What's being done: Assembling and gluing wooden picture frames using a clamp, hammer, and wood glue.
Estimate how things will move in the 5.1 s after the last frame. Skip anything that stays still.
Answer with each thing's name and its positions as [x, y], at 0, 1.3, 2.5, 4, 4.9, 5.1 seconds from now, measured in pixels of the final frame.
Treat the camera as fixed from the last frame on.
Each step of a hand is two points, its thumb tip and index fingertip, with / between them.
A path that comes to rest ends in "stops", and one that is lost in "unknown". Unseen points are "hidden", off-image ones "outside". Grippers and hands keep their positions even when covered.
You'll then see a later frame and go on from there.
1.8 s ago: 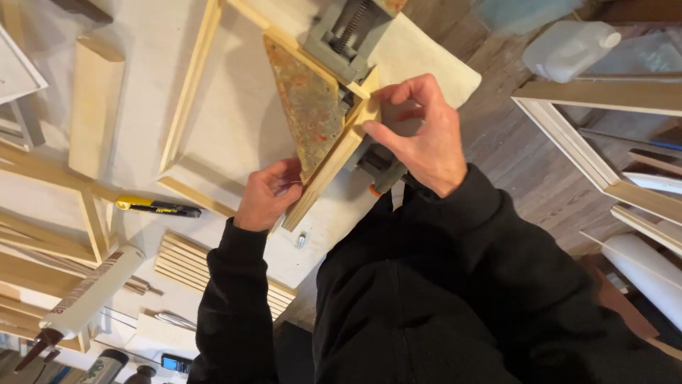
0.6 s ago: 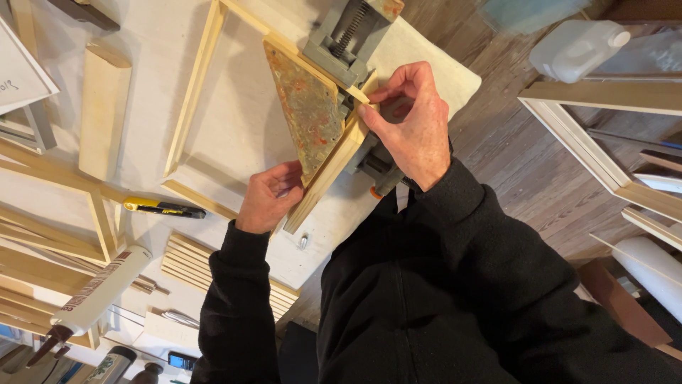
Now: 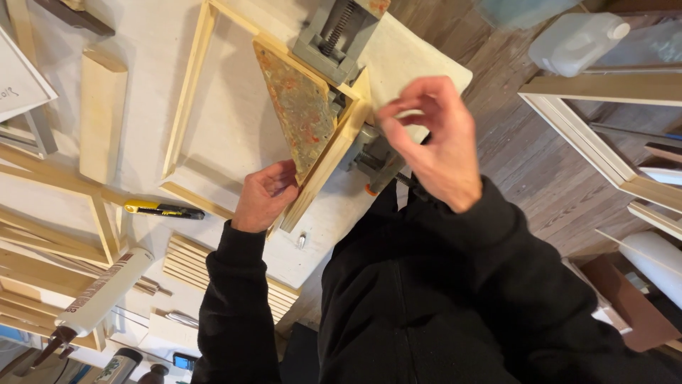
light wooden picture frame: [254, 112] [252, 110] [236, 124] stops
short wooden spacer strip: [325, 167] [321, 165] hidden [283, 200] stops
small strip of metal nails: [302, 240] [302, 240] hidden [287, 255] [307, 345] [309, 344]
black clamp screw handle: hidden [425, 196] [423, 190] [386, 229] stops
left hand: [298, 186]/[300, 162] [296, 184]/[298, 159] [342, 61]/[346, 33] [302, 246]/[281, 253] [313, 337]/[313, 325] [313, 339]/[315, 331]
right hand: [389, 119]/[406, 97] [435, 193]/[427, 189] [404, 213]/[420, 181] [373, 94]/[363, 85] [317, 333]/[304, 338] [318, 334]/[304, 337]

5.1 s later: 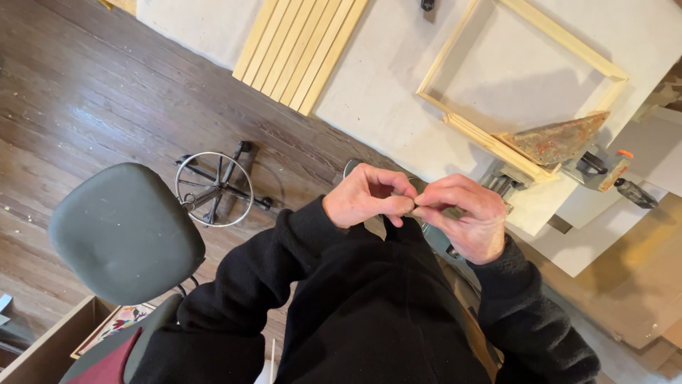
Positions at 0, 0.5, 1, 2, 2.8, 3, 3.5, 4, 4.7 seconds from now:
wooden-handled hammer: hidden hidden hidden hidden [602, 146] [597, 150] [649, 203] [612, 235] [600, 222]
small strip of metal nails: [411, 203] [365, 130] [398, 113] stops
left hand: [409, 205]/[414, 204] [380, 131]/[376, 127] [500, 207]/[508, 198] [576, 177]/[582, 173] [565, 179]/[569, 169] [570, 180]/[574, 171] [566, 181]/[574, 176] [568, 179]/[572, 175] [560, 179]/[566, 174]
right hand: [417, 211]/[423, 197] [477, 183]/[464, 182] [507, 215]/[505, 209] outside [579, 175]/[601, 178] [577, 176]/[599, 177] [630, 241]/[649, 227] [598, 278]/[622, 252] [591, 267]/[613, 239]

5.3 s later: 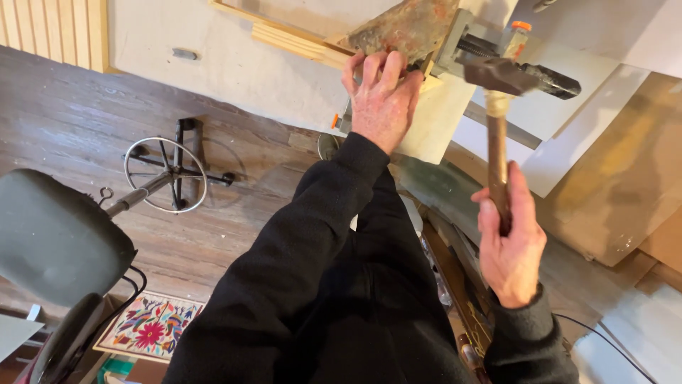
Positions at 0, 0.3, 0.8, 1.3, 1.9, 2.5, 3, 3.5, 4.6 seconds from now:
wooden-handled hammer: [498, 133] [489, 182] [487, 147] [484, 132] [494, 127] [517, 135] [613, 53] outside outside
black clamp screw handle: hidden hidden hidden hidden hidden hidden hidden [354, 169] [370, 181]
left hand: [417, 83]/[414, 84] [425, 110]/[431, 19] [424, 83]/[444, 2] [416, 87]/[441, 6] [410, 71]/[442, 0] [415, 71]/[441, 2] [425, 95]/outside [339, 178]/[331, 180] [380, 188]/[357, 182]
right hand: [489, 205]/[516, 165] [484, 244]/[487, 236] [479, 216]/[486, 221] [475, 203]/[484, 216] [475, 196]/[482, 200] [481, 202]/[489, 202] [598, 145]/[586, 137] outside [589, 57]/[555, 114]

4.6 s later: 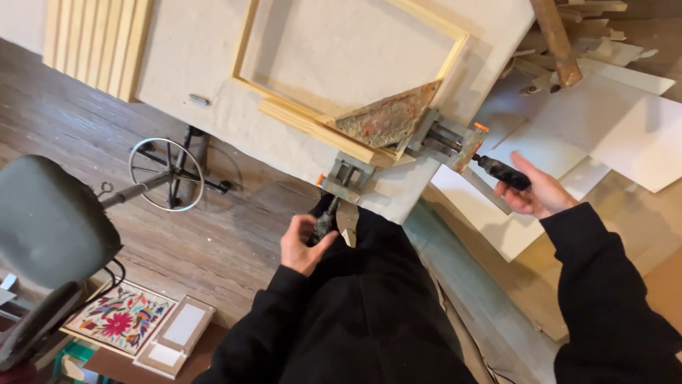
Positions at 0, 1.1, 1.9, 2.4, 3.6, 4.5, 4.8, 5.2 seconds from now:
light wooden picture frame: [350, 59] [350, 59] [350, 59] [350, 59] [315, 5] [310, 12] [306, 22] [333, 28]
black clamp screw handle: [505, 173] [511, 170] [480, 149] stops
left hand: [333, 232]/[315, 223] [331, 232]/[319, 224] [359, 161]/[332, 114] [392, 154]/[369, 88] outside unknown
right hand: [528, 154]/[497, 195] [526, 158]/[506, 176] [514, 164]/[535, 154] [506, 140]/[515, 124] unknown

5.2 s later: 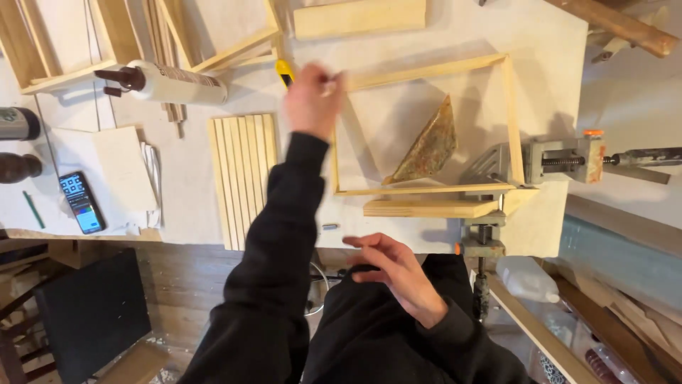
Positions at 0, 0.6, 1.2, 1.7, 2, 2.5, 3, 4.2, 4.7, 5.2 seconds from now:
yellow and black utility knife: [285, 73] [378, 115] [666, 280] [640, 269] [633, 279] [634, 279] [631, 282] [487, 253] [321, 131] [329, 120]
left hand: [348, 78]/[333, 80] [365, 136]/[365, 103] [529, 232]/[554, 210] [535, 224]/[554, 207] [544, 225]/[556, 211] [546, 226]/[559, 208] [546, 226]/[557, 208] [369, 233]/[377, 233] [306, 272]/[316, 290] [349, 192]/[342, 171]
right hand: [367, 247]/[358, 247] [428, 239]/[431, 215] [598, 233]/[612, 221] [594, 231]/[602, 214] [591, 236]/[595, 218] [594, 234]/[596, 220] [591, 239]/[595, 224] [456, 250]/[455, 241] [315, 150]/[346, 152] [486, 127]/[499, 118]

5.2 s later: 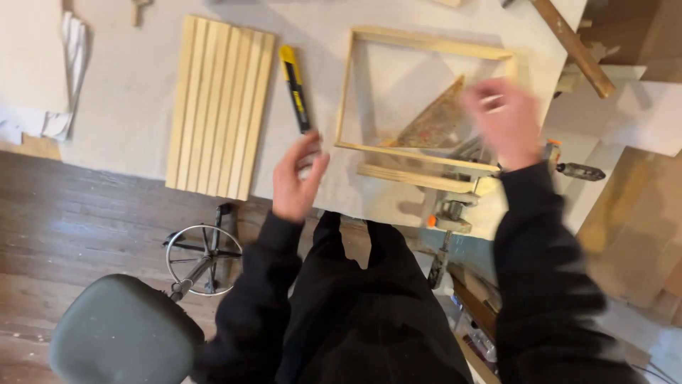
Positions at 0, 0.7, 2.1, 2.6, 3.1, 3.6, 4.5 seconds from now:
light wooden picture frame: [424, 98] [422, 100] [414, 94] [422, 97] [444, 94] [427, 95] [430, 97]
paint-stained triangular plate: [435, 123] [435, 123] [471, 128] [474, 128] [485, 143] [472, 144] [470, 145]
left hand: [322, 156]/[314, 134] [343, 114]/[338, 89] [480, 125]/[491, 101] [472, 124]/[485, 102] [445, 166]/[450, 130] [403, 170]/[422, 148] [411, 173]/[430, 150]
right hand: [459, 98]/[466, 92] [518, 107]/[520, 95] [508, 88]/[518, 70] [521, 90]/[524, 74] [501, 160]/[493, 120] [492, 168]/[473, 131] [487, 158]/[475, 130]

